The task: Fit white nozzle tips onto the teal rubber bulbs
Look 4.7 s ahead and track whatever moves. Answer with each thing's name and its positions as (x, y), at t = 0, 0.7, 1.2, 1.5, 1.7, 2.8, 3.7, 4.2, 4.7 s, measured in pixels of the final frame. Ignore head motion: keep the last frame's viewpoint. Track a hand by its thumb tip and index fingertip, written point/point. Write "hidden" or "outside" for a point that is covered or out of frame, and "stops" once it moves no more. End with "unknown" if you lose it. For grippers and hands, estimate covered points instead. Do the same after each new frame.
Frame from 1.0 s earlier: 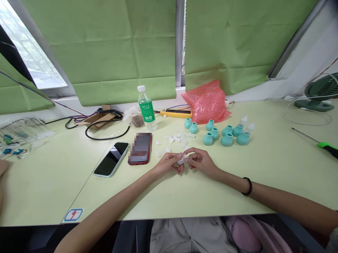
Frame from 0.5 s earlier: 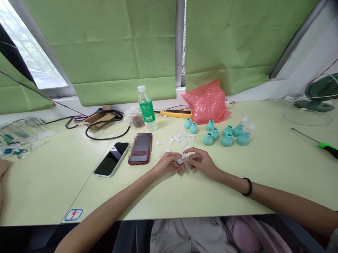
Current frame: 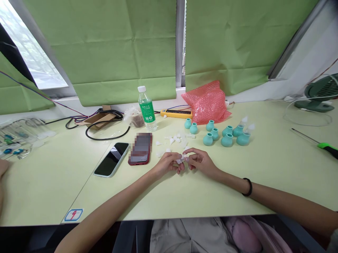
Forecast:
teal rubber bulb: (194, 129) (194, 129) (194, 129) (194, 129) (194, 129) (190, 166) (190, 158) (190, 159) (192, 156)
clear plastic nozzle connector: (182, 160) (182, 159) (174, 153) (174, 155) (174, 152) (169, 147) (178, 161) (179, 161) (180, 156)
left hand: (182, 156)/(185, 163) (183, 156)/(186, 162) (176, 153)/(174, 157) (178, 155)/(173, 157) (179, 153)/(179, 149) (175, 149)/(175, 146) (178, 165)/(172, 167) (176, 162)/(173, 168) (179, 151)/(176, 161)
right hand: (186, 159)/(184, 155) (186, 159)/(184, 155) (181, 141)/(179, 135) (176, 141)/(170, 135) unknown

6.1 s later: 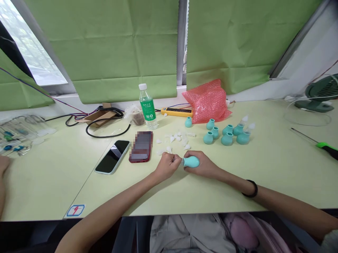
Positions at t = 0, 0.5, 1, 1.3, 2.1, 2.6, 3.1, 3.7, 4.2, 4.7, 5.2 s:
teal rubber bulb: (191, 162) (191, 161) (190, 164) (191, 164) (192, 168) (196, 153) (195, 157) (195, 156) (196, 158) stops
clear plastic nozzle connector: (182, 161) (180, 160) (180, 159) (180, 161) (181, 165) (188, 147) (185, 153) (184, 153) (185, 153) (186, 157) (185, 160)
white nozzle tip: (169, 149) (169, 149) (169, 149) (169, 149) (169, 149) hidden hidden (176, 149) (179, 150) (178, 157) (178, 158)
left hand: (177, 158)/(171, 164) (177, 154)/(172, 162) (181, 154)/(172, 161) (179, 156)/(171, 163) (181, 156)/(172, 165) (169, 148)/(174, 142) (170, 151)/(174, 150) (176, 147)/(174, 147) (178, 152)/(180, 148) (177, 159)/(181, 155) (178, 160)/(182, 155)
right hand: (187, 168)/(187, 163) (186, 171)/(184, 157) (187, 164)/(184, 158) (185, 168)/(183, 161) (185, 171)/(186, 170) (191, 149)/(190, 150) (187, 157)/(187, 156) (186, 158)/(187, 154) (188, 159)/(186, 153) (191, 163)/(186, 156) (188, 162)/(188, 162)

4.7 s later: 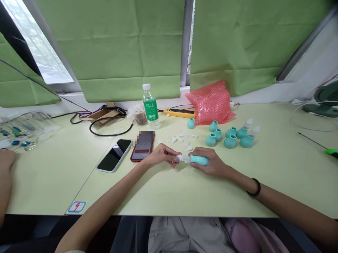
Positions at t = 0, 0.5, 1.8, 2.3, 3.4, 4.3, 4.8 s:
teal rubber bulb: (200, 160) (198, 162) (195, 168) (192, 168) hidden (203, 128) (203, 128)
clear plastic nozzle connector: (187, 159) (187, 161) (187, 159) (187, 157) hidden (204, 122) (204, 122)
white nozzle tip: (180, 158) (180, 159) (182, 154) (183, 149) hidden (206, 117) (206, 117)
left hand: (178, 160)/(183, 156) (180, 161)/(184, 157) (180, 150)/(184, 153) (185, 158)/(189, 155) (181, 155)/(184, 153) (181, 156)/(184, 156) (165, 142)/(169, 141)
right hand: (193, 165)/(188, 157) (190, 164)/(190, 164) (188, 162)/(186, 164) (187, 162)/(185, 163) unknown

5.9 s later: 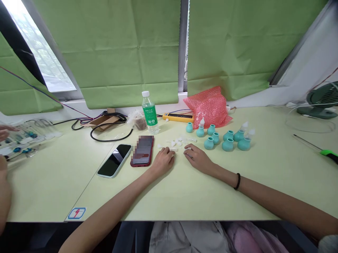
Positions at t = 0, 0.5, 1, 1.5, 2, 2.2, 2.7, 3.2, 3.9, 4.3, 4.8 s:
clear plastic nozzle connector: hidden hidden (192, 151) (182, 159) (185, 157) stops
left hand: (172, 156)/(175, 155) (173, 158)/(178, 157) (171, 154)/(177, 153) (173, 156)/(177, 154) (172, 157)/(174, 155) (171, 156)/(173, 155) (178, 157)/(178, 155) (178, 158)/(180, 155) (177, 161)/(182, 154) (180, 162)/(182, 156) (180, 157)/(182, 152)
right hand: (188, 154)/(184, 154) (187, 153)/(182, 146) (188, 151)/(185, 150) (184, 162)/(180, 159) (184, 160)/(181, 156) stops

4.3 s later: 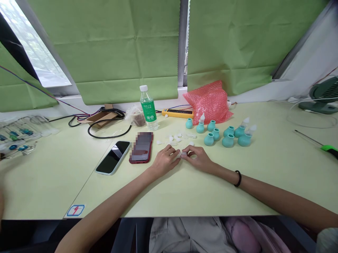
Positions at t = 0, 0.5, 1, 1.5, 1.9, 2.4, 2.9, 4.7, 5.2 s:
teal rubber bulb: (209, 140) (209, 140) (209, 140) (208, 139) (207, 139) (194, 151) (185, 156) (187, 152) (186, 160)
clear plastic nozzle connector: (183, 155) (183, 153) (182, 153) (176, 153) (175, 152) (174, 148) (176, 150) (176, 150) (176, 153)
left hand: (179, 158)/(181, 153) (179, 154)/(181, 148) (181, 157)/(181, 150) (179, 153)/(178, 151) (176, 150)/(177, 147) (176, 150)/(178, 150) (177, 152)/(178, 152) (179, 152)/(178, 152) (180, 154)/(179, 153)
right hand: (182, 158)/(183, 154) (184, 157)/(182, 152) (184, 158)/(182, 152) (190, 149)/(191, 139) (204, 139)/(204, 134) (188, 156)/(187, 147) (185, 161)/(182, 153) unknown

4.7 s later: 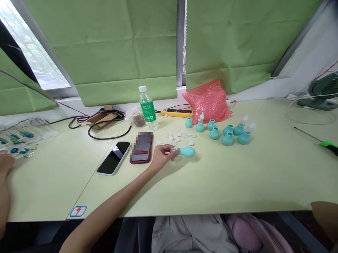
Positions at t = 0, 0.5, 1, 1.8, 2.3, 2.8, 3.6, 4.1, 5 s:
teal rubber bulb: (187, 152) (186, 160) (172, 157) (170, 152) (169, 153) (171, 155) (166, 150) (168, 152) (170, 156)
white nozzle tip: (191, 143) (191, 143) (191, 143) (191, 143) (190, 147) hidden hidden (180, 146) (183, 150)
left hand: (179, 152)/(178, 152) (180, 153)/(179, 153) (177, 148)/(178, 145) (177, 150)/(178, 148) (177, 150)/(177, 151) (180, 153)/(180, 150) (173, 148)/(172, 147) (177, 152)/(176, 147) (181, 157)/(181, 151)

